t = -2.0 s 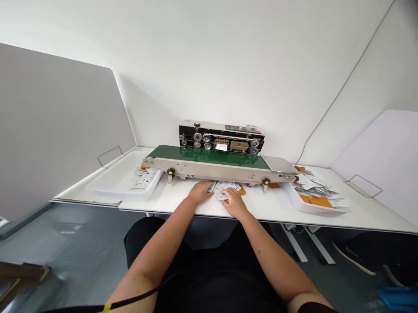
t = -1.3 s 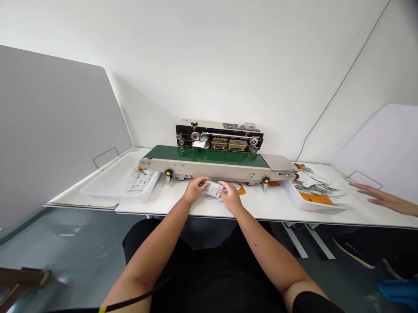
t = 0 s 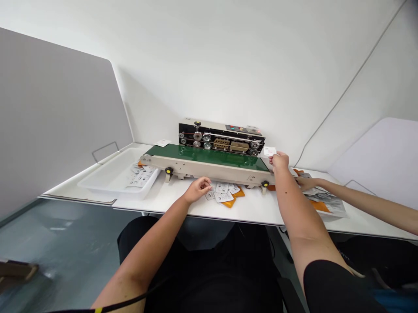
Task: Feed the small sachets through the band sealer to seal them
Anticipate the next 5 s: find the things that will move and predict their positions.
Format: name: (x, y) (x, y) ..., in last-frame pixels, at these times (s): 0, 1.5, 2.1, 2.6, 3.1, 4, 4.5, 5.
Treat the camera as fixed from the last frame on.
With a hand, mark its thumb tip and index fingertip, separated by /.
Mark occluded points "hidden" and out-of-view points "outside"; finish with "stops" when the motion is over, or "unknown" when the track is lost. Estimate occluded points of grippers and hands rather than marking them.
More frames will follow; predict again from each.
white sachet: (270, 151) (221, 147) (221, 147) (221, 147) (221, 147) hidden hidden hidden
white sachet: (223, 196) (220, 196) (217, 197) (221, 192) (220, 193) (256, 149) (252, 153) (230, 151)
left hand: (213, 187)/(210, 184) (213, 200)/(219, 190) (214, 205)/(219, 189) (212, 188)/(214, 185) (214, 190)/(210, 189) stops
right hand: (270, 154)/(272, 151) (217, 200)/(216, 189) (217, 201)/(218, 189) (218, 200)/(221, 184) (226, 193)/(226, 192) (265, 153)/(266, 149) (257, 155)/(259, 153) (253, 153)/(254, 151)

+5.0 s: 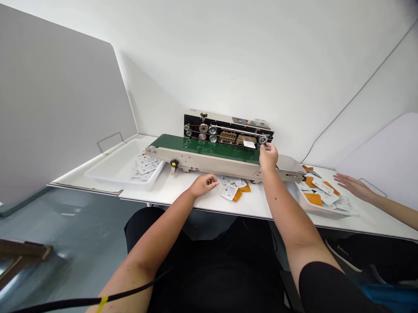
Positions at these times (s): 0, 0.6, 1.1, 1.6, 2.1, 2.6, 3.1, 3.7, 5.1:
white sachet: (229, 192) (225, 192) (226, 189) (226, 183) (225, 177) (224, 191) (224, 192) (270, 148) (225, 141)
orange sachet: (237, 196) (237, 196) (237, 196) (237, 196) (237, 196) (237, 196) (237, 196) (237, 196) (227, 202)
left hand: (218, 184)/(217, 183) (223, 201)/(228, 188) (221, 189)/(224, 188) (221, 186)/(224, 181) (219, 180)/(214, 179) (222, 188)/(222, 184) (222, 188)/(218, 183) (221, 186)/(218, 180) (222, 188)/(221, 186)
right hand: (261, 147)/(262, 145) (222, 196)/(222, 184) (225, 192)/(221, 185) (230, 185)/(228, 181) (230, 184)/(229, 183) (226, 186)/(223, 185) (229, 188)/(228, 189) (271, 150)/(272, 149) (222, 210)/(218, 196)

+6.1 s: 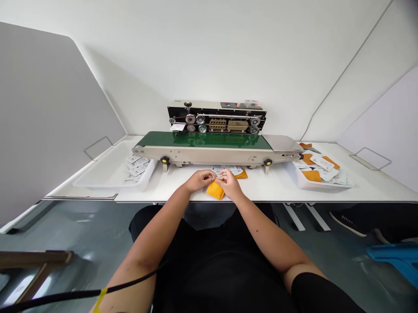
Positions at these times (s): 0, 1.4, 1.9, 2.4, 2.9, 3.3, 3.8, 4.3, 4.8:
orange sachet: (216, 190) (215, 185) (237, 132) (251, 131) (214, 132) stops
white sachet: hidden hidden (218, 183) (218, 183) (218, 183) (217, 185) (211, 199) (218, 181) (217, 185)
left hand: (215, 179)/(217, 178) (215, 178)/(210, 175) (212, 174)/(208, 173) (212, 175)/(210, 175) (211, 176)/(210, 176) (212, 176)/(210, 177) (213, 176)/(211, 177) (213, 176)/(215, 171) (214, 178)/(210, 175)
right hand: (216, 181)/(218, 175) (219, 178)/(218, 176) (261, 131)/(262, 130) (261, 132)/(265, 130) (253, 130)/(256, 127) (215, 190)/(215, 179) (215, 202)/(208, 196) (218, 180)/(219, 181) (220, 180)/(219, 181)

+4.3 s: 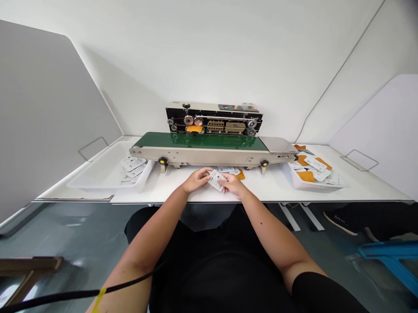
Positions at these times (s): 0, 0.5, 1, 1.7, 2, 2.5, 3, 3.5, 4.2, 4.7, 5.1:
white sachet: (217, 181) (216, 185) (274, 116) (236, 131) (207, 127) (207, 127) (207, 127) (207, 127) (207, 127) hidden hidden
white sachet: hidden hidden hidden hidden hidden (213, 177) (212, 178) (210, 174) (219, 167) (259, 131) (242, 132)
left hand: (211, 177)/(213, 172) (213, 178)/(208, 176) (210, 175)/(208, 175) (210, 176)/(208, 177) (210, 176)/(208, 177) (210, 175)/(207, 177) (213, 183)/(214, 173) (207, 171)/(210, 171) (208, 173)/(204, 169) stops
right hand: (217, 180)/(217, 181) (218, 180)/(218, 182) (281, 122)/(277, 118) (244, 130)/(245, 131) (238, 148)/(238, 141) (214, 184)/(214, 173) (215, 187)/(211, 182) (214, 174)/(210, 173) (226, 161)/(225, 159) (264, 132)/(265, 130) (248, 133)/(251, 132)

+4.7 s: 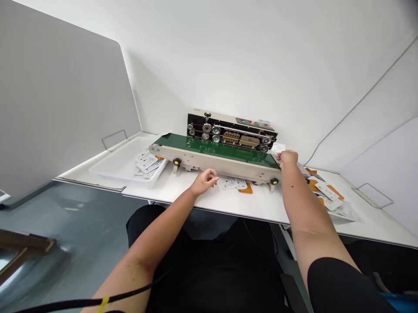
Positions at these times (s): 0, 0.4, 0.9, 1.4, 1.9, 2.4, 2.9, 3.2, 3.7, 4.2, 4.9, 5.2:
white sachet: (278, 149) (262, 147) (246, 139) (246, 139) (246, 139) (246, 139) (246, 139) (246, 139) hidden hidden hidden hidden
white sachet: (228, 184) (228, 184) (228, 184) (218, 192) (228, 188) (236, 188) (290, 144) (273, 147) (254, 144) stops
white sachet: (241, 184) (241, 184) (241, 184) (241, 184) (241, 184) (241, 184) (241, 184) (241, 184) (241, 184) (242, 186) (228, 193) (229, 186)
left hand: (219, 178)/(215, 176) (219, 178)/(216, 177) (219, 178)/(216, 177) (219, 178)/(216, 179) (221, 182)/(222, 179) (223, 185)/(219, 182) (222, 181)/(218, 181) (222, 182)/(218, 182) (222, 182)/(218, 182) (222, 183)/(219, 184) (226, 198)/(228, 192) (225, 187)/(228, 187)
right hand: (279, 150)/(281, 148) (263, 149)/(266, 148) (255, 161)/(252, 158) (214, 218)/(209, 200) (226, 187)/(223, 185) (232, 185)/(231, 185) (286, 149)/(285, 147) (270, 151)/(272, 150) (267, 147)/(269, 146) (231, 193)/(234, 184) (227, 199)/(223, 192) (233, 189)/(227, 186)

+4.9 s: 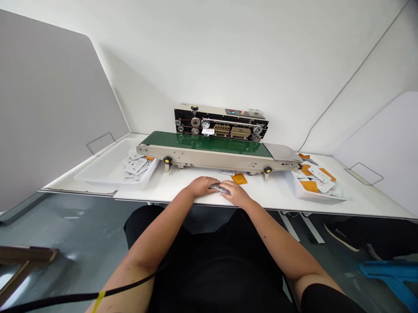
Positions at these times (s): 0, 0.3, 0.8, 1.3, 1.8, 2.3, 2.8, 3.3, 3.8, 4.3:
white sachet: (220, 188) (221, 181) (221, 182) (218, 180) (217, 178) (245, 134) (253, 138) (223, 137) stops
left hand: (220, 192)/(221, 186) (218, 182)/(221, 181) (216, 182)/(217, 177) (214, 178)/(216, 174) (215, 177)/(213, 175) (215, 179)/(213, 176) (215, 179)/(211, 178) (214, 179)/(210, 178) (214, 179)/(211, 181) (215, 181)/(212, 182)
right hand: (221, 193)/(217, 186) (226, 183)/(220, 181) (225, 179)/(223, 175) (226, 178)/(226, 173) (224, 179)/(226, 175) (256, 141)/(255, 143) (260, 140)/(265, 139) (258, 139)/(260, 139) (230, 183)/(231, 174) (242, 178)/(237, 176)

